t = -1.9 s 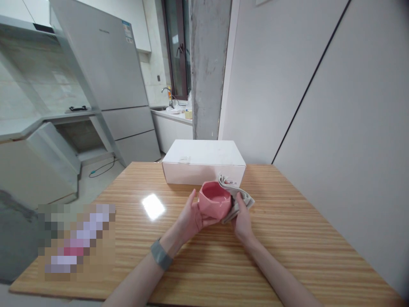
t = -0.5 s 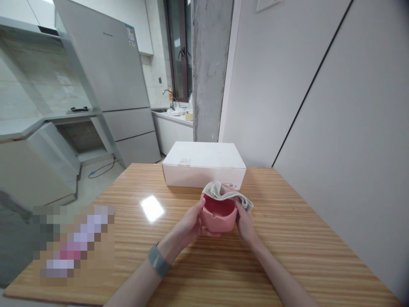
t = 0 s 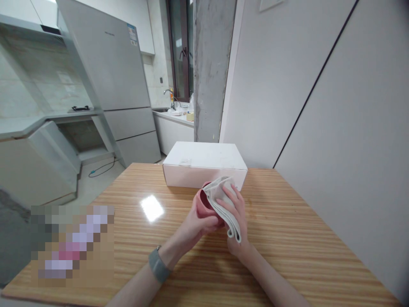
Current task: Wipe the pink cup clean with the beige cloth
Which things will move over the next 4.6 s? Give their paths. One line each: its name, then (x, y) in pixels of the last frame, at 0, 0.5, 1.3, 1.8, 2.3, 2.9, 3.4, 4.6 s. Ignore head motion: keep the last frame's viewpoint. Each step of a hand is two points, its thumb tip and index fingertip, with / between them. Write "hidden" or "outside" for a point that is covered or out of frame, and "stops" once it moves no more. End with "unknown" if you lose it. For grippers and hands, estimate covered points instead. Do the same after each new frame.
pink faceted cup: (209, 206) (218, 215) (211, 209) (220, 211) (209, 208) (215, 207) (207, 205) (218, 203)
beige cloth: (224, 202) (236, 197) (230, 204) (238, 199) (224, 202) (236, 201) (227, 202) (238, 203)
left hand: (219, 216)/(209, 186) (214, 212)/(216, 198) (209, 205)/(209, 194) (212, 206)/(218, 199) (204, 199)/(205, 194) (209, 208)/(207, 190) (209, 203)/(197, 189) (206, 200)/(205, 190)
right hand: (224, 216)/(217, 203) (242, 194)/(227, 189) (230, 208)/(226, 196) (244, 197)/(234, 191) (222, 209)/(219, 195) (234, 196)/(232, 187) (225, 202)/(222, 192) (240, 195)/(232, 186)

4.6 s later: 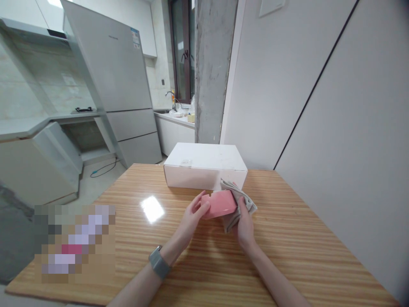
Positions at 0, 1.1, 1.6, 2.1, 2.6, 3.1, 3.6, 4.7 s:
pink faceted cup: (219, 204) (216, 207) (209, 210) (220, 208) (212, 209) (220, 211) (218, 216) (213, 215)
beige cloth: (238, 204) (236, 203) (228, 204) (230, 204) (231, 205) (238, 202) (236, 202) (228, 206)
left hand: (206, 201)/(205, 191) (208, 203)/(202, 190) (212, 208)/(202, 191) (211, 207)/(204, 190) (212, 207)/(203, 191) (208, 206)/(207, 190) (215, 217)/(206, 188) (207, 201)/(209, 193)
right hand: (240, 196)/(232, 187) (239, 196)/(227, 190) (228, 208)/(222, 193) unknown

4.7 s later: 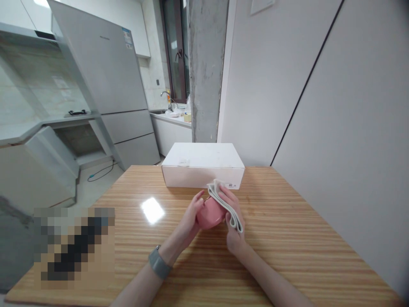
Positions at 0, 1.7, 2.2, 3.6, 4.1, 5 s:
pink faceted cup: (212, 213) hidden (209, 205) (209, 203) (222, 204) (246, 206)
beige cloth: (226, 204) (208, 204) (225, 194) (222, 207) (238, 215) (290, 263)
right hand: (228, 212)/(220, 195) (216, 228)/(209, 206) (225, 195)/(214, 191) (229, 192)/(219, 182) (256, 195)/(241, 190) (291, 229)/(293, 216)

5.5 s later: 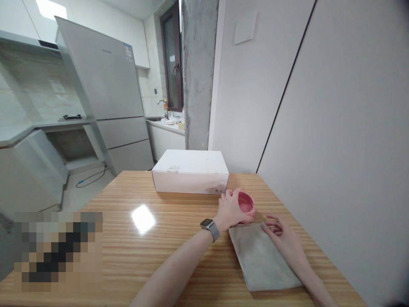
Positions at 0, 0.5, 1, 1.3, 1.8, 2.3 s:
left hand: (254, 222)/(242, 191) (251, 209)/(234, 186) (193, 252)/(195, 264) (183, 260)/(184, 272) stops
right hand: (265, 226)/(267, 217) (271, 223)/(273, 217) (204, 257)/(203, 267) (199, 263)/(201, 275) stops

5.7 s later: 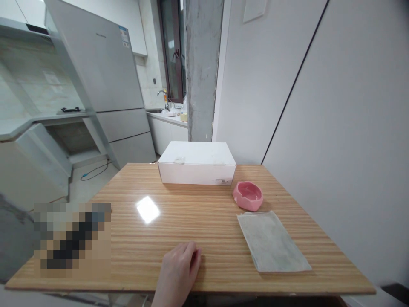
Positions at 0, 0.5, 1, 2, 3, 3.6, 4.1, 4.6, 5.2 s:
pink faceted cup: (248, 196) (248, 196) (248, 196) (249, 196) (153, 189) stops
beige cloth: (272, 241) (272, 241) (272, 241) (272, 241) (272, 241) (271, 241) (248, 250) (151, 240) (126, 238)
left hand: (195, 249)/(195, 259) (193, 249)/(195, 258) (195, 250)/(195, 260) (261, 210)/(247, 184) (159, 192)/(144, 180) (191, 212)/(193, 207) (233, 240)/(232, 219) (139, 237)/(144, 225) (164, 235)/(169, 228)

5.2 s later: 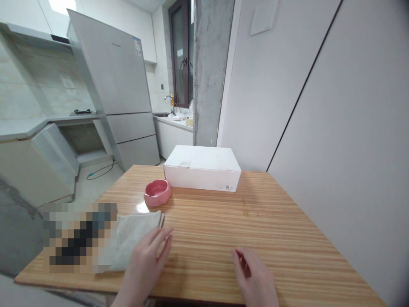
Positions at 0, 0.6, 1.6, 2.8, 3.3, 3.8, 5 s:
pink faceted cup: (158, 193) (158, 193) (158, 193) (158, 193) (159, 191) (192, 191) (204, 196)
left hand: (169, 239)/(174, 232) (200, 251)/(200, 262) (200, 250)/(200, 260) (200, 253)/(202, 261) (164, 196)/(154, 181) (200, 199)/(195, 179) (165, 233)/(158, 227)
right hand: (236, 255)/(233, 256) (217, 251)/(218, 262) (217, 254)/(218, 265) stops

